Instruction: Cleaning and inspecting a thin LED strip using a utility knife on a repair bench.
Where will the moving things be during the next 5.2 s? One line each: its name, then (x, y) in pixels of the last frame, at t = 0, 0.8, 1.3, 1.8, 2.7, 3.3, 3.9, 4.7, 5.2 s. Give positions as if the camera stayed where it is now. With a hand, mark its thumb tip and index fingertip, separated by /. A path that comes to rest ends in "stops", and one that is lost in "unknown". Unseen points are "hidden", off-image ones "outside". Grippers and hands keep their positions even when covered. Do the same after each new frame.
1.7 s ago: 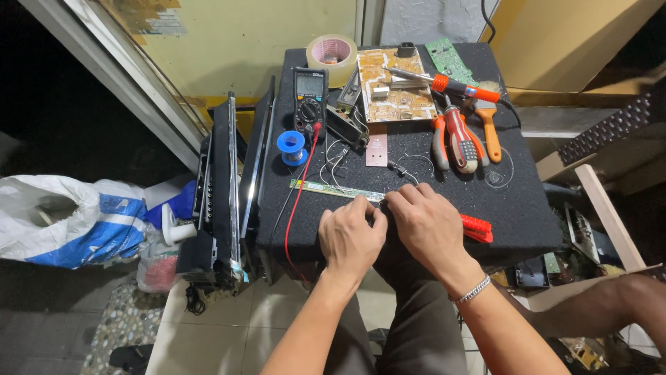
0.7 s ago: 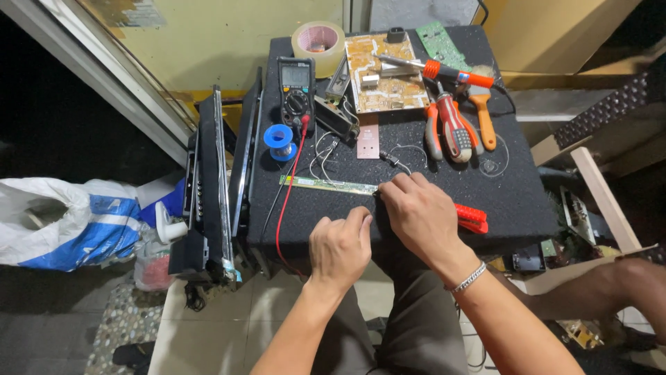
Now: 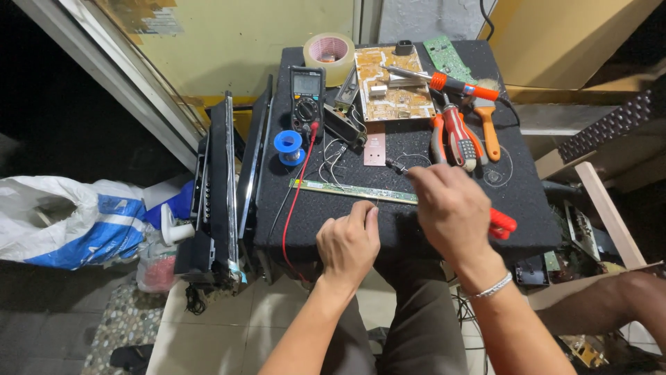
red-handled cutting tool: (495, 222) (469, 208) stops
right hand: (417, 178)/(409, 174) (390, 193)/(391, 193) stops

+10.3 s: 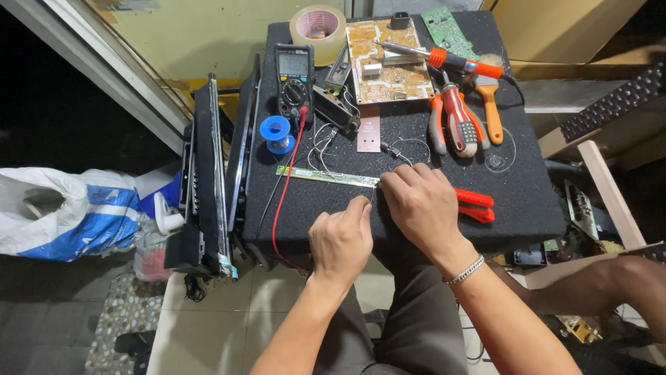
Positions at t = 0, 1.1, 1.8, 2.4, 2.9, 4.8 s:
red-handled cutting tool: (467, 203) (467, 205) (472, 268) (456, 348) (450, 356) (392, 345)
long thin wooden stick: (371, 195) (375, 198) (391, 248) (417, 324) (365, 335) hidden
left hand: (365, 206)/(366, 205) (369, 212)/(369, 212) (354, 274)/(367, 278) (397, 328)/(407, 323) outside (388, 175)/(383, 179)
right hand: (385, 179)/(386, 183) (384, 181)/(388, 186) (440, 253)/(444, 231) (423, 296)/(426, 300) (454, 296)/(449, 297) (404, 319)/(373, 334)

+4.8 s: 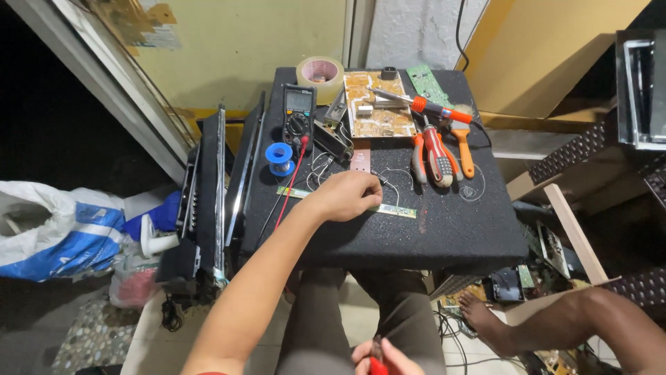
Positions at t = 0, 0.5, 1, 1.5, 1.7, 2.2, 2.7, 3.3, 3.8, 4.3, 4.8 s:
red-handled cutting tool: (378, 364) (446, 242) (484, 227) (477, 224) (473, 222) (463, 217) (462, 219) stops
long thin wooden stick: hidden (460, 209) (447, 229) (438, 241) (436, 235) (428, 209) (422, 196) (441, 218) (421, 196) (427, 195) (431, 197)
left hand: (378, 198)/(373, 202) (380, 198)/(374, 200) (390, 201)/(384, 198) (392, 201)/(389, 198) (388, 199)/(385, 196) stops
right hand: (390, 338)/(360, 354) (423, 234)/(422, 236) (413, 212)/(413, 204) (414, 215)/(407, 209) (411, 214)/(403, 209) (404, 212)/(395, 209) stops

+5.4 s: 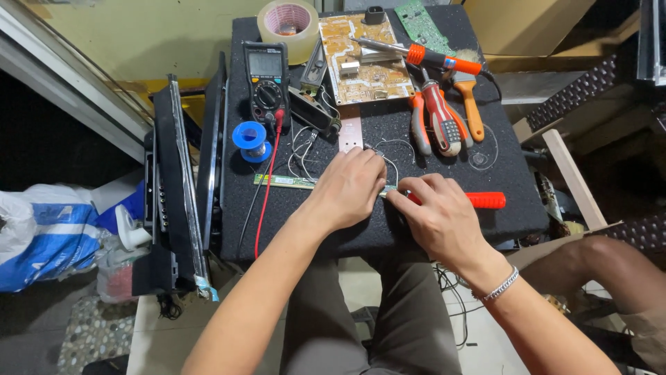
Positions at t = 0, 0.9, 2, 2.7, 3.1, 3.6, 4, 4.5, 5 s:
long thin wooden stick: hidden hidden hidden hidden hidden (443, 138) (474, 151) (474, 150) (480, 161)

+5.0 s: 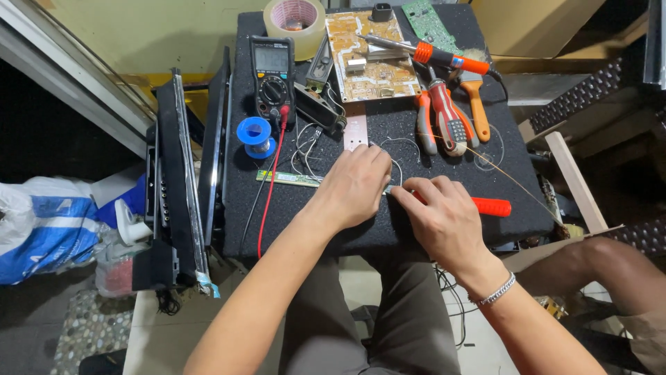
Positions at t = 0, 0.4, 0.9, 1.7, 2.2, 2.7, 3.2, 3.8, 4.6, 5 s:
red-handled cutting tool: (480, 205) (479, 203) (480, 202) (479, 201) (506, 212) (473, 301) (458, 340) (451, 353) (393, 357) (393, 351)
long thin wooden stick: (487, 161) (485, 158) (487, 168) (492, 160) (431, 209) outside (401, 332) hidden hidden hidden
left hand: (389, 178)/(385, 174) (388, 178)/(384, 173) (389, 178)/(384, 173) (388, 174)/(384, 171) (392, 162)/(387, 172) (413, 302)/(404, 309) (434, 336)/(430, 332) (427, 305)/(420, 312) (375, 190)/(373, 198) (382, 176)/(377, 182)
right hand: (406, 195)/(397, 192) (405, 196)/(397, 194) (408, 196)/(399, 194) (407, 195)/(399, 194) (432, 210)/(417, 198) (426, 291)/(430, 273) (422, 291)/(426, 295) (426, 295)/(431, 299) (396, 322)/(375, 334) (395, 330)/(387, 328)

